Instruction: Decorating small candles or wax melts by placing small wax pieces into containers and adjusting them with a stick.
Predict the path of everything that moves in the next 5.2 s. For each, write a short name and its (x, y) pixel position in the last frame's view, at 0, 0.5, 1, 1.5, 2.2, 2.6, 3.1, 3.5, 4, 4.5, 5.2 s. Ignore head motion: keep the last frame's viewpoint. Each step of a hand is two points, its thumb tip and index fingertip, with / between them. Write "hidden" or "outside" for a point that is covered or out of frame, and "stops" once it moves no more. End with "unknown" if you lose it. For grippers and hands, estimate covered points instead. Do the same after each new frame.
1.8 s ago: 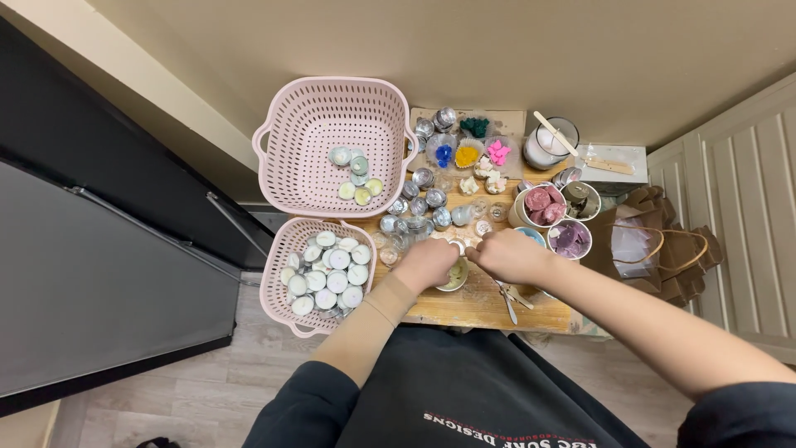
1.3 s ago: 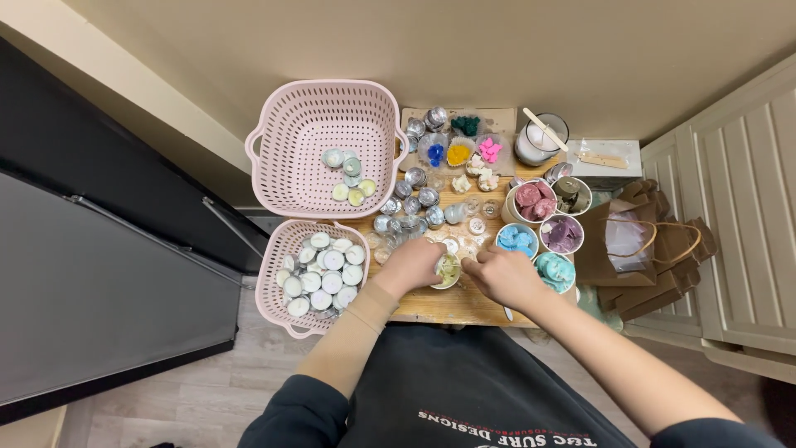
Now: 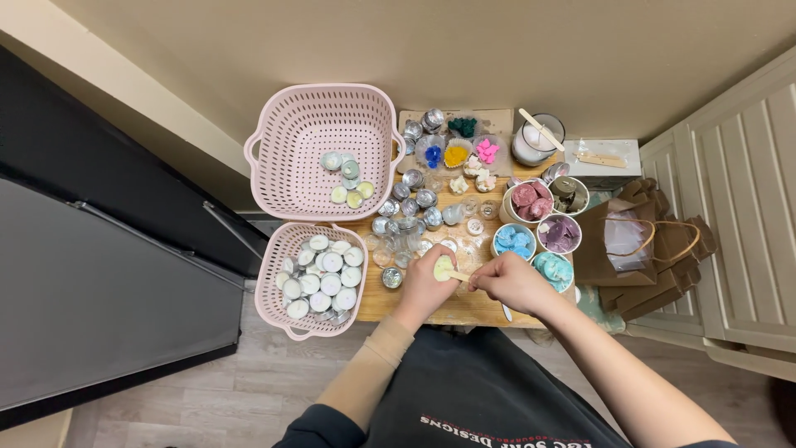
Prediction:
tealight tin with pale yellow wax: (443, 266) (444, 268) (442, 267) (440, 268) (437, 269) (435, 269) (433, 266) (443, 276) (443, 276) (444, 278) (443, 285)
left hand: (458, 273)/(452, 262) (438, 251)/(441, 256) (435, 254)/(436, 259) (433, 254)/(434, 264) (432, 253)/(432, 264) (430, 251)/(430, 264) (424, 253)/(433, 259) (453, 295)/(454, 272) (460, 290)/(457, 276) (458, 289)/(452, 286) (453, 297)/(447, 286)
right hand: (474, 282)/(471, 291) (464, 284)/(462, 285) (460, 283)/(459, 284) (455, 285)/(454, 287) (450, 286)/(453, 289) (450, 285)/(451, 286) (452, 278)/(449, 288) (464, 288)/(460, 289) (465, 288)/(464, 290) (463, 293)/(468, 296) (461, 288)/(460, 290)

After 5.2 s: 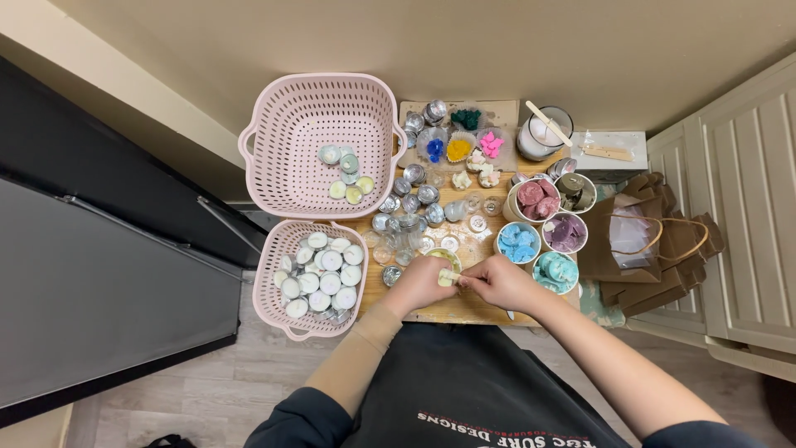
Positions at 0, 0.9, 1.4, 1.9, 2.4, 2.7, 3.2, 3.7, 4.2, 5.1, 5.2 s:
tealight tin with pale yellow wax: (445, 277) (448, 280) (442, 274) (438, 272) (429, 265) (425, 269) (436, 272) (441, 273) stops
left hand: (456, 289)/(449, 279) (455, 294)/(452, 278) (447, 290)/(448, 262) (445, 288)/(444, 262) (437, 281)/(432, 254) (441, 277)/(430, 253) (448, 277)/(443, 264) (457, 279)/(452, 268) (443, 273)/(450, 247) (443, 266)/(445, 271) (443, 265)/(446, 271)
right hand: (463, 281)/(462, 283) (464, 282)/(464, 281) (464, 275)/(464, 269) (472, 280)/(468, 272) (471, 285)/(469, 280) (462, 282)/(461, 280) (465, 285)/(464, 281) (471, 279)/(466, 278) stops

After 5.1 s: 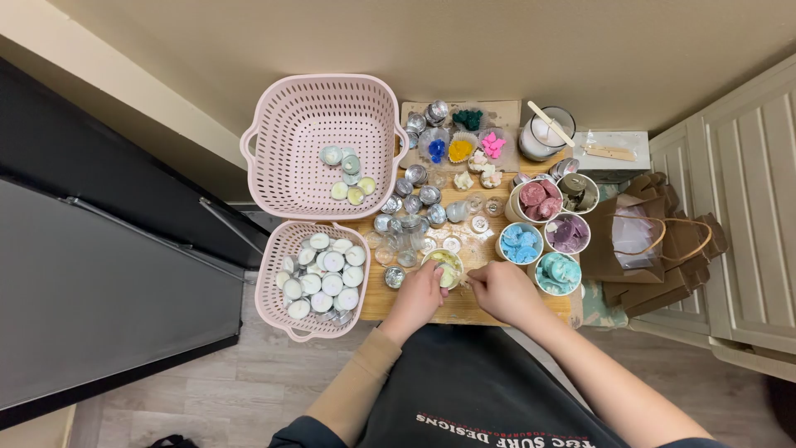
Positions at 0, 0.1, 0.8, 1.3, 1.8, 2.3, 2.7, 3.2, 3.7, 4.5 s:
wooden craft stick: (463, 279) (463, 279) (456, 274) (452, 274) (447, 278) (456, 281) (454, 283) (450, 285) stops
right hand: (474, 282)/(469, 279) (473, 281)/(469, 276) (463, 282)/(461, 278) (456, 280)/(454, 274) (455, 282)/(446, 289) (462, 285)/(463, 287) (460, 287)/(457, 289) (453, 293)/(456, 300) (453, 292)/(451, 293) (451, 284)/(453, 289)

